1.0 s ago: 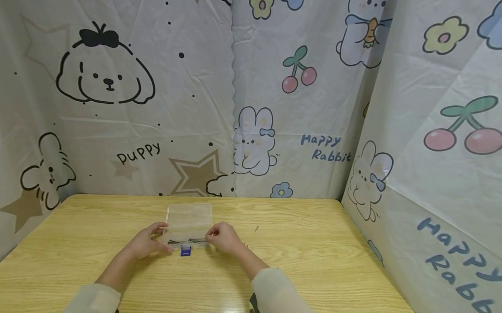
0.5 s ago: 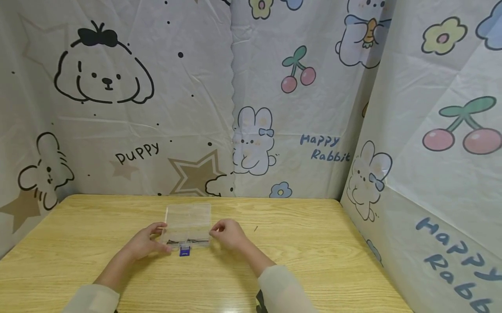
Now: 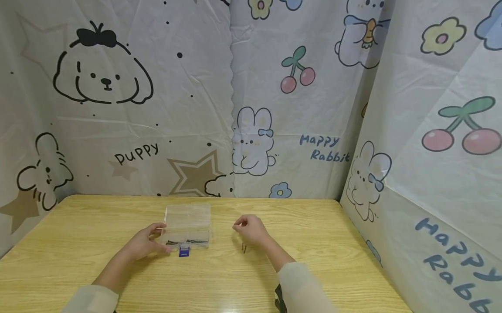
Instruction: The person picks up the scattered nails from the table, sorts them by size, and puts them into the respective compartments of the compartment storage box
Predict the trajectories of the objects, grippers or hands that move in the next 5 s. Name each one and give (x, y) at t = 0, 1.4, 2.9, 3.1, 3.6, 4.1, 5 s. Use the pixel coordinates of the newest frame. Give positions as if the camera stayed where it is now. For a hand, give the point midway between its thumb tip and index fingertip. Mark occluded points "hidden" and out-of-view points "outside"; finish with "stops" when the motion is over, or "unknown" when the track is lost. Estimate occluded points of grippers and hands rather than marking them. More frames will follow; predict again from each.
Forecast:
short dark nail: hidden (256, 228) (251, 225) (243, 225) (220, 225) (199, 228) hidden
right hand: (234, 225) (256, 225) (248, 226) (240, 225) (219, 224) (202, 227) (200, 229)

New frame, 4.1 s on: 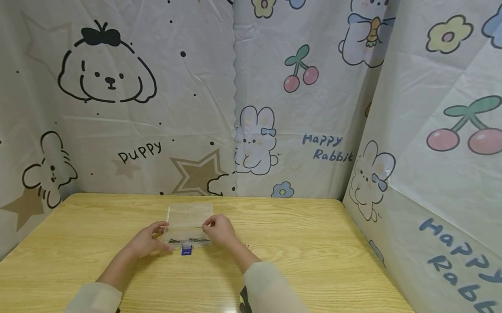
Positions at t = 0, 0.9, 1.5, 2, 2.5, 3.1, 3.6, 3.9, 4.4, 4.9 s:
short dark nail: (248, 246) (248, 246) (248, 246) (248, 246) (248, 246) (248, 246) (247, 248) (246, 249) (249, 246) (241, 236)
right hand: (205, 226) (203, 227) (207, 223) (224, 226) (239, 233) (250, 241) (247, 243) (247, 244) (249, 243) (241, 234)

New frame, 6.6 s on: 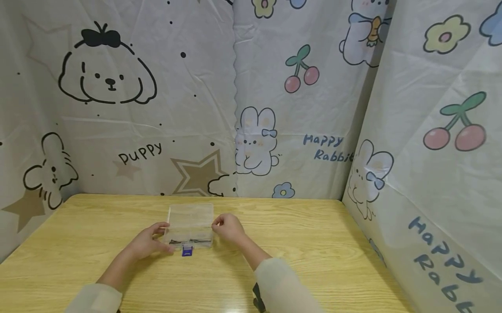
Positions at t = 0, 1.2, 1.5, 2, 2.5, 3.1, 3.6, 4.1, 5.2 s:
short dark nail: (246, 246) (246, 246) (246, 246) (246, 246) (246, 246) (246, 246) (246, 246) (246, 244) (232, 234)
right hand: (214, 225) (208, 227) (209, 226) (217, 225) (231, 229) (244, 237) (247, 246) (247, 245) (235, 233)

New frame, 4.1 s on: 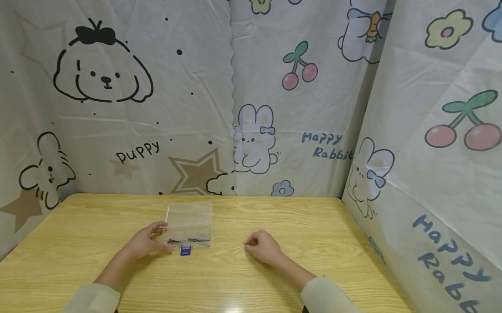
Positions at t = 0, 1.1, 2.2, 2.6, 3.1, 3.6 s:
short dark nail: (245, 243) (230, 234) (205, 226) (203, 226) (202, 227) hidden
right hand: (246, 245) (234, 232) (209, 226) stops

